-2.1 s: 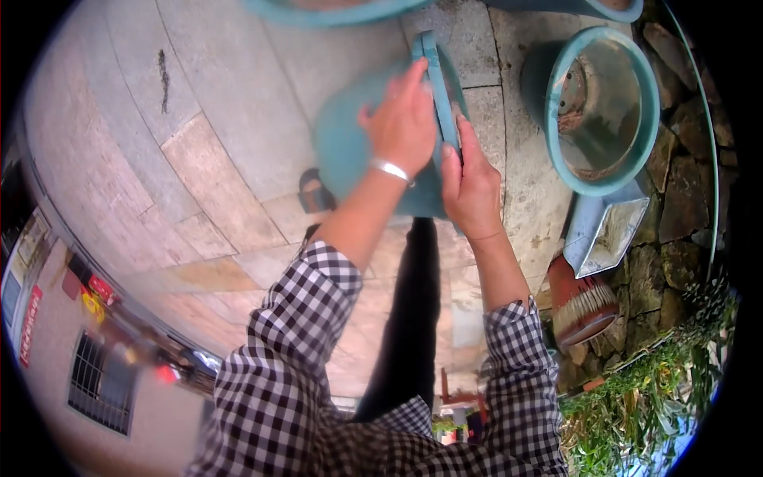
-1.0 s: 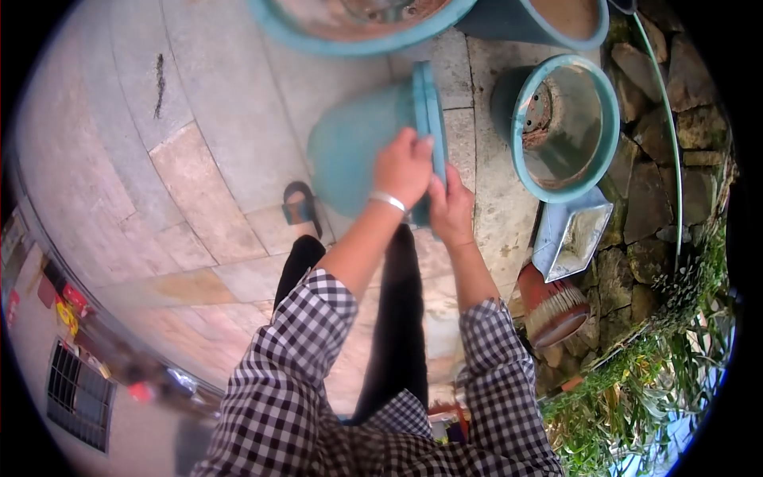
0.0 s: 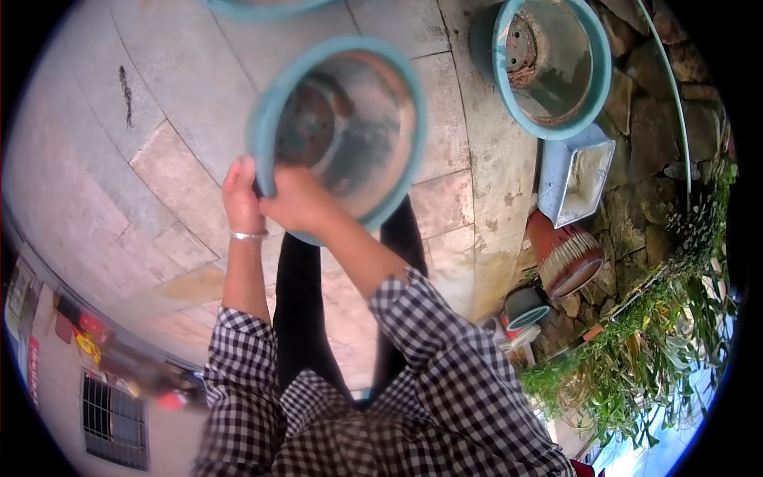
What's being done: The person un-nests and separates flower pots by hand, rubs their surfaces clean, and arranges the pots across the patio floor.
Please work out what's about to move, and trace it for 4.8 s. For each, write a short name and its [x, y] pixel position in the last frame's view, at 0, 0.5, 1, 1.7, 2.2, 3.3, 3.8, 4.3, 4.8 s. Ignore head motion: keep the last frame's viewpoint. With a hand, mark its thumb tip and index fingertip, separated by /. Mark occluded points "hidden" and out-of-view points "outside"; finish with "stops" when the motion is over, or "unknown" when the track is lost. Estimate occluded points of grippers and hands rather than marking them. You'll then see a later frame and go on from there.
nested pair of teal plastic pots: [337, 137] [328, 150] [309, 163] [303, 149] [313, 146] [348, 121] [356, 122] [343, 142] [343, 151]
left hand: [248, 157]/[258, 161] [261, 163]/[268, 167] [280, 158]/[288, 169] [292, 137]/[296, 152] [312, 147]/[319, 156] [365, 103]/[355, 122] [368, 106]/[364, 123] [353, 131]/[354, 144] [330, 162]/[334, 167]
right hand: [265, 202]/[269, 185] [272, 209]/[277, 192] [297, 211]/[299, 196] [295, 201]/[304, 179] [335, 207]/[331, 186] [350, 177]/[351, 156] [361, 181]/[362, 164] [368, 203]/[375, 189] [342, 123]/[348, 133]

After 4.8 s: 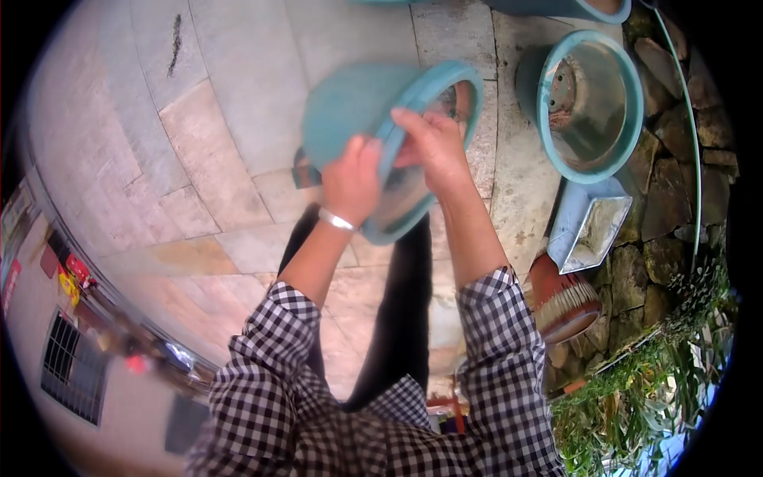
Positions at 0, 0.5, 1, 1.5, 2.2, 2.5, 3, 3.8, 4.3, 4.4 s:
nested pair of teal plastic pots: [391, 137] [399, 134] [396, 122] [394, 134] [395, 137] [397, 137] [412, 121] [403, 127] [396, 122] [405, 116]
left hand: [376, 144]/[376, 152] [373, 129]/[367, 144] [365, 139]/[357, 153] [410, 129]/[387, 138] [391, 134]/[373, 146] [384, 141]/[371, 154] [383, 142]/[377, 143] [384, 149]/[368, 157] [375, 166]/[362, 171] [376, 179]/[364, 161]
right hand: [398, 109]/[398, 123] [391, 123]/[388, 131] [382, 137]/[382, 134] [336, 189]/[341, 176] [410, 128]/[396, 133] [406, 139]/[395, 139] [349, 173]/[351, 167] [404, 150]/[392, 147] [394, 166]/[384, 166] [390, 160]/[381, 160]

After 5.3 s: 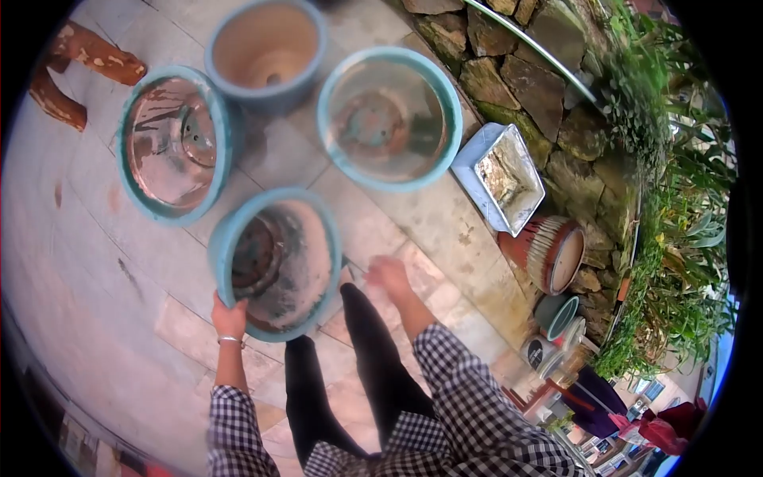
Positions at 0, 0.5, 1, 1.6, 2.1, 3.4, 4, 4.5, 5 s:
nested pair of teal plastic pots: [275, 265] [277, 251] [282, 246] [308, 281] [287, 337] [512, 368] [515, 333] [527, 330] [527, 342]
single teal plastic pot: [390, 118] [386, 121] [400, 145] [452, 309] [447, 394] [501, 417] [536, 358] [538, 345] [528, 369]
left hand: [245, 299]/[222, 286] [237, 288]/[220, 281] [245, 274]/[226, 267] [256, 298]/[233, 281] [229, 356]/[213, 344] [491, 370]/[488, 364] [496, 336]/[493, 329] [512, 336]/[511, 327] [519, 337]/[518, 328]
right hand: [374, 261]/[371, 259] [398, 180]/[394, 182] [458, 160]/[455, 161] [469, 339]/[466, 342] [456, 410]/[452, 410] [472, 435]/[471, 431] [516, 380]/[515, 377] [520, 370]/[517, 366] [500, 389]/[499, 386]

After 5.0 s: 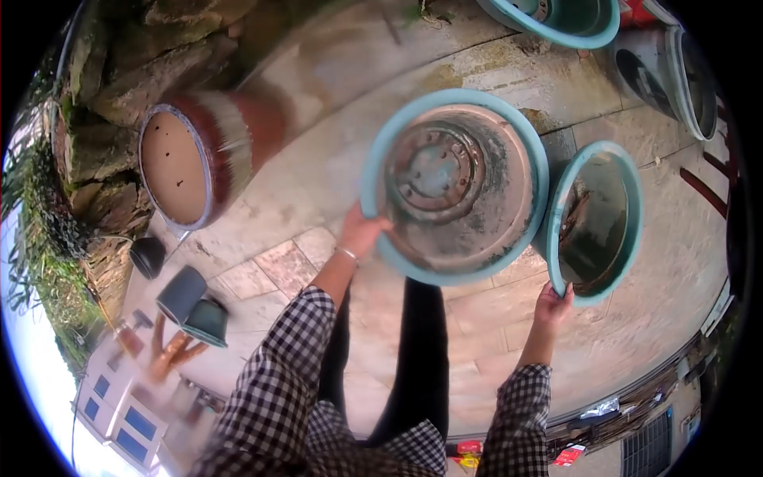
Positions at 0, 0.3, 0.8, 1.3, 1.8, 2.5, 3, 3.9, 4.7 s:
nested pair of teal plastic pots: [454, 187] [475, 187] stops
red-brown glazed ceramic pot: [205, 155] [205, 155] [201, 157] [208, 159] [203, 157] [208, 150] [207, 204] [164, 323] [136, 277]
left hand: [388, 222]/[381, 200] [375, 189]/[356, 162] [242, 187]/[233, 183] [240, 203]/[238, 183] [161, 190]/[142, 186] [163, 186]/[163, 182] [184, 244]/[173, 230] [168, 351]/[165, 343] [141, 303]/[141, 300]
right hand: [573, 286]/[569, 279] [536, 272]/[518, 267] [417, 266]/[414, 280] [229, 142]/[253, 114] [226, 128]/[236, 94] [225, 121]/[237, 91] [231, 182]/[244, 149] [150, 310]/[142, 290] [124, 264]/[120, 250]

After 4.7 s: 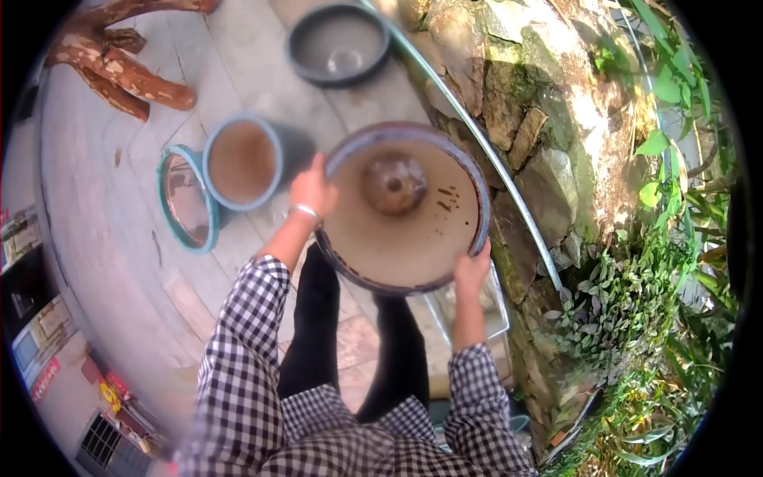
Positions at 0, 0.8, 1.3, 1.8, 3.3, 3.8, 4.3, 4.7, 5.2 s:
red-brown glazed ceramic pot: [403, 207] [397, 131] [398, 129] [399, 131] [389, 121] stops
light blue rectangular planter: [483, 304] [483, 304] [483, 304] [483, 304] [476, 314] [470, 331] [442, 344] [444, 350] [391, 359]
left hand: [325, 186]/[320, 157] [342, 87]/[344, 70] [343, 83]/[344, 66] [344, 82]/[340, 65] [235, 307]/[232, 299] [256, 229]/[250, 227] [241, 221]/[235, 219] [236, 220]/[235, 217] [230, 215]/[229, 216]
right hand: [463, 254]/[484, 237] [443, 182]/[458, 174] [446, 174]/[464, 168] [440, 173]/[466, 174] [460, 333]/[458, 334] [468, 368]/[470, 367] [448, 376]/[449, 381] [448, 394]/[452, 395] outside/[386, 457]

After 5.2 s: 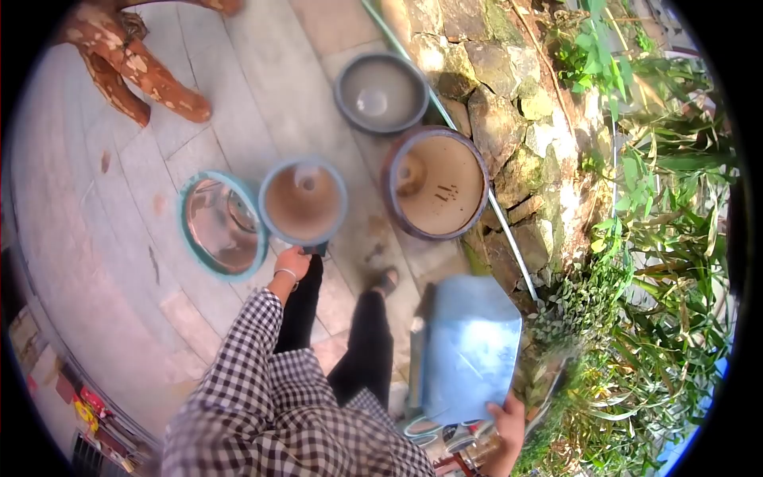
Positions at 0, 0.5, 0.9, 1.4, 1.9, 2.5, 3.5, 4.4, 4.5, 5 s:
light blue rectangular planter: [466, 349] [439, 320] [434, 336] [429, 340] [410, 328] [394, 304] [327, 219] [329, 162] [330, 160] [335, 164]
tall gray-blue round pot: [303, 200] [305, 204] [307, 187] [313, 144] [279, 72] [259, 25] [237, 31] [243, 24] [249, 19] [279, 0]
left hand: [310, 256]/[302, 254] [293, 229]/[291, 237] [295, 216]/[294, 218] [284, 173]/[282, 176] [249, 92]/[245, 98] [230, 32]/[226, 38] [202, 28]/[202, 31] [209, 16]/[204, 6] [217, 14]/[217, 3] [278, 31]/[281, 26]
right hand: [489, 409]/[490, 397] [460, 370]/[459, 360] [446, 366]/[446, 362] [434, 378]/[436, 378] [405, 373]/[406, 372] [384, 353]/[384, 352] [316, 274]/[322, 272] [316, 214]/[321, 214] [318, 214]/[323, 213] [317, 217]/[320, 220]

